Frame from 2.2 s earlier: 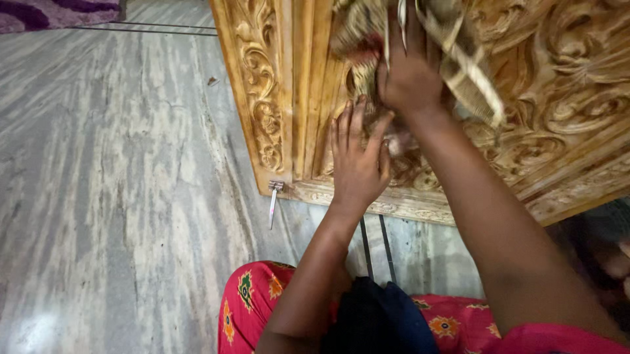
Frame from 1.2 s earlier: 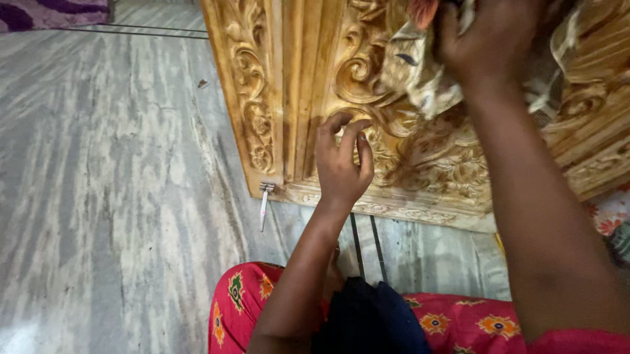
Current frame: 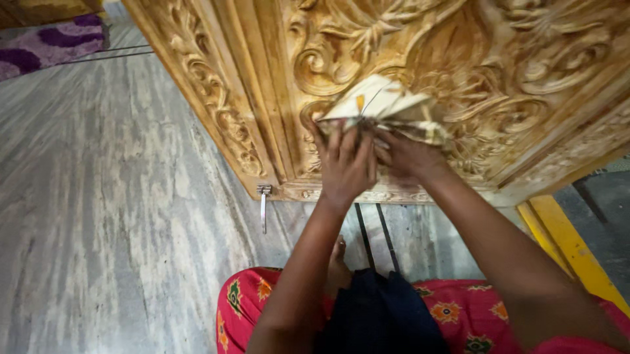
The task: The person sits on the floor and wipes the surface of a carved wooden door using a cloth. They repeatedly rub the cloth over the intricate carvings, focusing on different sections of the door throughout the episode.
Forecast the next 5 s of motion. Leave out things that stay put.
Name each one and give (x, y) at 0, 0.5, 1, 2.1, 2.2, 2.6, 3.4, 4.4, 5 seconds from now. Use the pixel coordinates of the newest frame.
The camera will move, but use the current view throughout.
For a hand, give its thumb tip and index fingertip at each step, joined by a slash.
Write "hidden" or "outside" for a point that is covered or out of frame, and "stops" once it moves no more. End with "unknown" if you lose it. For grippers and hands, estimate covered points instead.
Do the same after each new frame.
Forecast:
cream and brown patterned cloth: (379, 113) (483, 18) (520, 29) (415, 177) (404, 182) (412, 144) (400, 138) (297, 128) (388, 180)
left hand: (372, 145)/(373, 126) (418, 0)/outside (553, 29)/outside (402, 199)/(408, 185) (392, 203)/(399, 188) (385, 149)/(406, 129) (382, 147)/(392, 123) (299, 139)/(283, 118) (377, 202)/(381, 183)

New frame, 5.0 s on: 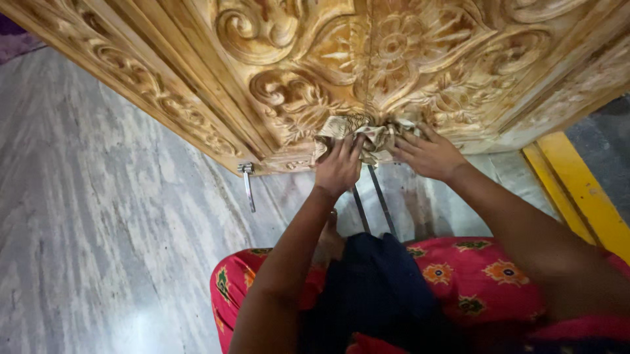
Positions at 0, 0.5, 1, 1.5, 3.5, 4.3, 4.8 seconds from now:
cream and brown patterned cloth: (369, 138) (359, 161) (412, 123) (359, 158) outside (300, 111) (196, 2)
left hand: (360, 163)/(361, 141) (353, 146)/(335, 100) (346, 101)/(348, 92) (321, 118)/(307, 97) outside (288, 131)/(276, 126) (284, 113)/(263, 86)
right hand: (403, 157)/(386, 145) (386, 146)/(393, 109) (452, 75)/(467, 48) (400, 136)/(384, 115) outside (303, 127)/(287, 106) outside

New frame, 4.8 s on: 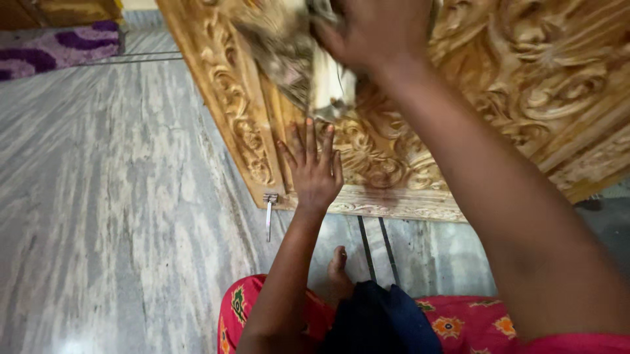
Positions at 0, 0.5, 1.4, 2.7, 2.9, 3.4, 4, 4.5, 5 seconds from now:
cream and brown patterned cloth: (305, 54) (312, 85) (562, 44) (493, 13) (474, 20) (401, 150) (399, 166) (402, 131) (381, 36)
left hand: (337, 149)/(329, 124) (337, 156)/(326, 135) (360, 163)/(360, 136) (464, 13)/outside (439, 55)/(451, 4) (378, 178)/(379, 155) (381, 272)/(379, 265) (408, 168)/(410, 146) (350, 33)/outside
right hand: (319, 39)/(323, 0) (313, 110)/(292, 74) outside (470, 19)/outside (448, 51)/outside (391, 178)/(395, 153) (401, 188)/(400, 169) (399, 169)/(397, 133) unknown

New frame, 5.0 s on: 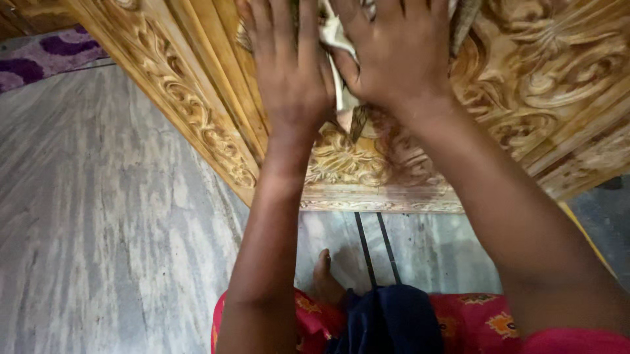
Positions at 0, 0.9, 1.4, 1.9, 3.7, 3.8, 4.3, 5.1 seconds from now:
cream and brown patterned cloth: (345, 49) (388, 171) (513, 95) (573, 101) (407, 72) (421, 70) (380, 171) (295, 100)
left hand: (311, 49)/outside (375, 196)/(376, 175) (470, 133)/(495, 104) (542, 128)/(572, 101) (398, 76)/(394, 41) (385, 104)/(383, 70) (361, 199)/(362, 176) (277, 131)/(263, 107)

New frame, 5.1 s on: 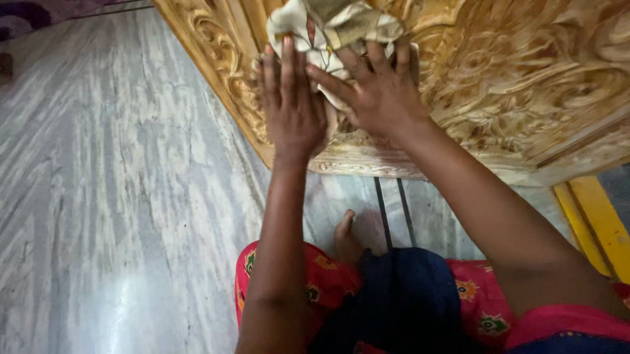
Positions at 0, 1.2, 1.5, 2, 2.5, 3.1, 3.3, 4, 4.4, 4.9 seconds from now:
cream and brown patterned cloth: (335, 49) (423, 177) (479, 182) (399, 177) (328, 172) (460, 184) (463, 183) (393, 178) (429, 136) outside
left hand: (312, 85)/(300, 56) (403, 195)/(408, 181) (460, 205)/(466, 187) (383, 193)/(381, 182) (321, 181)/(317, 178) (441, 198)/(440, 182) (459, 194)/(455, 187) (381, 190)/(383, 177) (400, 160)/(419, 139) (460, 40)/outside
right hand: (343, 108)/(319, 75) (444, 200)/(432, 181) (491, 211)/(485, 193) (408, 205)/(404, 193) (334, 194)/(328, 181) (465, 215)/(461, 198) (474, 209)/(472, 196) (396, 204)/(393, 193) (443, 155)/(442, 144) (485, 30)/outside

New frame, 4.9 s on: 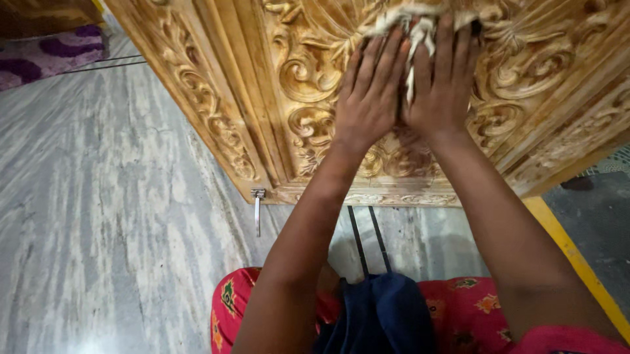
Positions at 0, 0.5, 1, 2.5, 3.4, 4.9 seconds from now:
cream and brown patterned cloth: (415, 44) (383, 151) (406, 89) (376, 169) (381, 175) (388, 152)
left hand: (392, 81)/(401, 46) (358, 167)/(370, 144) (391, 150)/(411, 125) (365, 185)/(371, 169) (366, 186)/(367, 167) (320, 143)/(331, 123)
right hand: (411, 74)/(427, 36) (379, 174)/(387, 149) (417, 117)/(426, 84) (375, 183)/(384, 165) (382, 187)/(387, 168) (435, 138)/(431, 121)

